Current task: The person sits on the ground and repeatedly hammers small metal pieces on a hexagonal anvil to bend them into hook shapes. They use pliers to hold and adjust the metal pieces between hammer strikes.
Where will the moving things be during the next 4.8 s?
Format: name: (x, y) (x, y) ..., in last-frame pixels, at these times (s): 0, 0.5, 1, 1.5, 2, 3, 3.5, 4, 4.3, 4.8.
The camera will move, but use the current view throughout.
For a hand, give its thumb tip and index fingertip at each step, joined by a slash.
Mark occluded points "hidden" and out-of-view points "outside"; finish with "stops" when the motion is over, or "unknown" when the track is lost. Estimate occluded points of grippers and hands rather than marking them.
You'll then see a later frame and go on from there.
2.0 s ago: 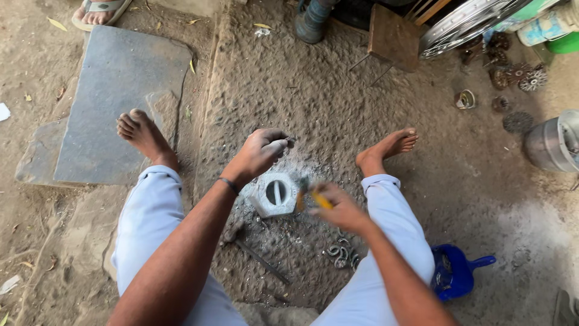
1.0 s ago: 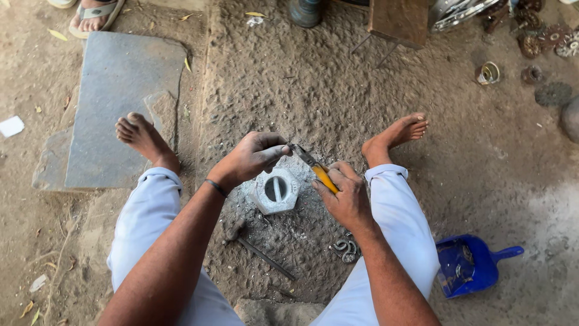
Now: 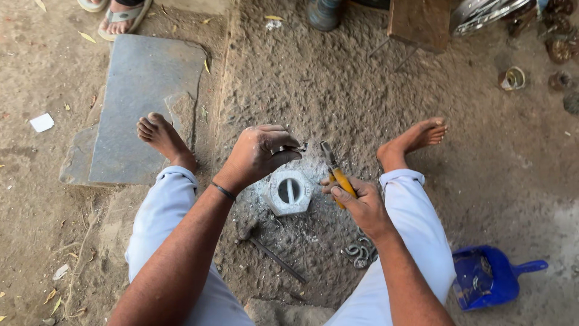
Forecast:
yellow-handled pliers: (337, 175) (333, 175) (330, 172) (339, 167) (334, 176) (345, 178) (319, 179) (291, 205) (295, 225) (291, 230)
small metal piece: (299, 149) (309, 150) (314, 137) (313, 136) (317, 139) (313, 156) (295, 136) (276, 114) (291, 128) (300, 143)
left hand: (297, 158)/(294, 148) (304, 156)/(302, 147) (312, 145)/(313, 139) (314, 147)/(308, 142) (318, 153)/(313, 156) (311, 163)/(310, 156) (296, 116)/(308, 119) (267, 106)/(284, 109) (295, 134)/(296, 126) (304, 149)/(306, 142)
right hand: (334, 190)/(325, 182) (331, 191)/(330, 193) (327, 183)/(325, 194) (334, 180)/(335, 179) (336, 189)/(326, 191) (341, 193)/(349, 180) (322, 189)/(317, 197) (291, 217)/(295, 215) (303, 235)/(301, 226) (300, 203)/(301, 190)

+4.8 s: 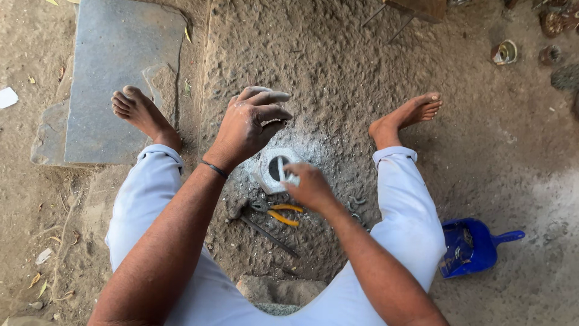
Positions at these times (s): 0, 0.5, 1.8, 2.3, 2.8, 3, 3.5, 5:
ball-peen hammer: (262, 232) (262, 232) (275, 173) (281, 179) (281, 180) (293, 163) (281, 183) (280, 177)
small metal piece: (279, 121) (276, 158) (266, 167) stops
left hand: (284, 127)/(285, 120) (274, 161)/(272, 154) (259, 168)/(261, 164) (258, 171)/(263, 165) (256, 170)/(262, 165) (258, 169)/(261, 165) (265, 168)/(259, 167) (259, 173)/(258, 167)
right hand: (282, 184)/(284, 170) (282, 207)/(289, 202) (281, 184)/(288, 194) (280, 185)/(288, 195) (282, 187)/(286, 200) (294, 172)/(296, 187) (278, 190)/(282, 203) (280, 182)/(285, 196)

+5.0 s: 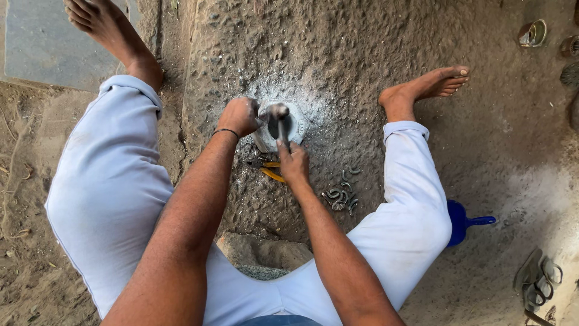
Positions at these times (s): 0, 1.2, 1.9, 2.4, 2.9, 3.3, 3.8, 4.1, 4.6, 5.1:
ball-peen hammer: (282, 133) (288, 130) (283, 131) (254, 170) (269, 183) stops
small metal piece: (263, 116) (264, 117) (263, 117) (269, 101) (301, 114) (301, 118) (283, 136) (291, 131) (288, 139) (293, 131)
left hand: (256, 124)/(256, 116) (265, 122)/(252, 120) (263, 120)/(252, 126) (269, 104)/(267, 101) (300, 113)/(305, 108) (285, 108)/(281, 78) (290, 86)/(285, 73) (290, 89)/(282, 78) (288, 88)/(289, 81) (288, 91)/(288, 87)
right hand: (280, 138)/(282, 154) (280, 136)/(284, 151) (279, 137)/(280, 150) (258, 163)/(270, 165) (300, 119)/(305, 114) (301, 122)/(306, 116) (285, 139)/(289, 137) (286, 130)/(290, 129) (280, 140)/(287, 135) (284, 136)/(292, 131)

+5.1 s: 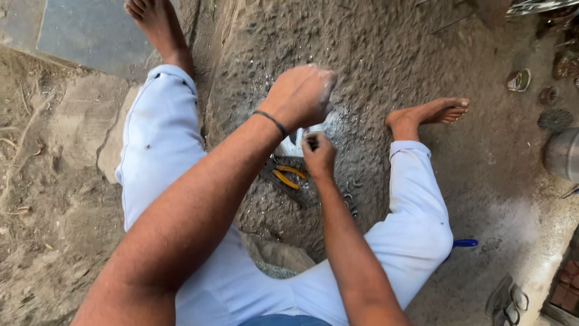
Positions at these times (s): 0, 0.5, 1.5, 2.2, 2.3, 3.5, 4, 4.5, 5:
small metal piece: (308, 137) (313, 129) (325, 110) hidden hidden hidden hidden hidden hidden
left hand: (319, 98)/(320, 94) (315, 99)/(314, 99) (316, 103)/(315, 89) (319, 100)/(317, 96) (321, 97)/(315, 89) (287, 117)/(290, 96) (280, 122)/(283, 105) (255, 127)/(254, 112) (263, 134)/(264, 119)
right hand: (300, 140)/(307, 136) (299, 143)/(301, 140) (320, 121)/(327, 122) (329, 127)/(326, 118) (315, 117)/(323, 108) (383, 225)/(382, 228) (409, 254)/(415, 256) (339, 226)/(344, 225) (335, 206)/(342, 207)

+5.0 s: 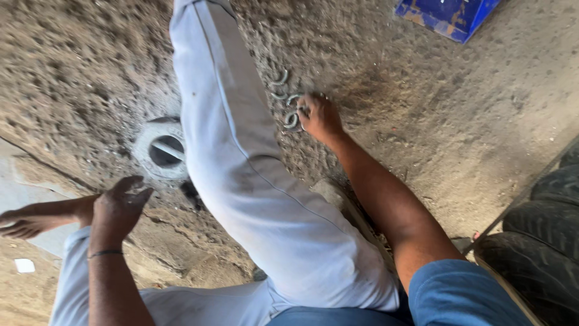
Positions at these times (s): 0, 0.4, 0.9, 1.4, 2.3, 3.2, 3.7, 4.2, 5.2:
ball-peen hammer: (193, 195) (193, 195) (193, 195) (193, 195) (217, 180) (220, 183) (142, 154) (129, 146) (127, 140)
small curved metal piece: (302, 110) (315, 81) (347, 6) (109, 176) (160, 161) (158, 149) stops
left hand: (151, 190)/(140, 177) (152, 187)/(141, 173) (139, 179)/(121, 159) (109, 220)/(74, 189) (151, 175)/(154, 168) (155, 167)/(154, 159) (152, 166)/(150, 156) stops
right hand: (298, 112)/(301, 106) (295, 134)/(297, 123) (338, 32)/(349, 26) (118, 164)/(109, 152) (222, 191)/(209, 168) (224, 189)/(225, 176) (163, 170)/(179, 171) (145, 161)/(169, 163) (143, 154)/(170, 157)

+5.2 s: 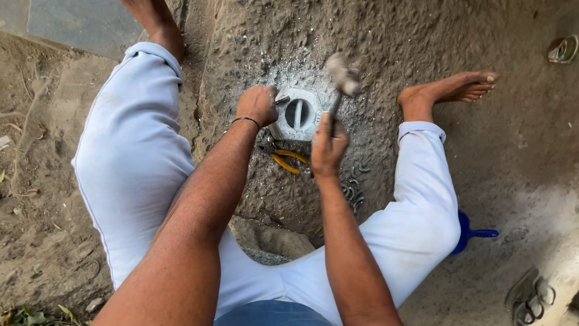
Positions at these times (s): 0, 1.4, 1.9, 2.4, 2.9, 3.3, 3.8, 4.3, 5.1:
ball-peen hammer: (335, 105) (298, 130) (307, 124) (340, 120) (377, 115) (330, 106) (308, 115) (307, 119) (345, 109)
left hand: (269, 105)/(273, 98) (271, 106)/(272, 102) (272, 109)/(269, 103) (268, 108)/(269, 102) (270, 111)/(270, 103) (280, 109)/(272, 100) (275, 108)/(276, 101) (273, 107)/(277, 102) (269, 111)/(269, 103)
right hand: (325, 118)/(319, 134) (291, 133)/(288, 149) (305, 125)/(297, 137) (334, 127)/(322, 141) (355, 123)/(342, 137) (321, 120)/(314, 137) (304, 125)/(303, 143) (305, 129)/(303, 148) (328, 122)/(321, 138)

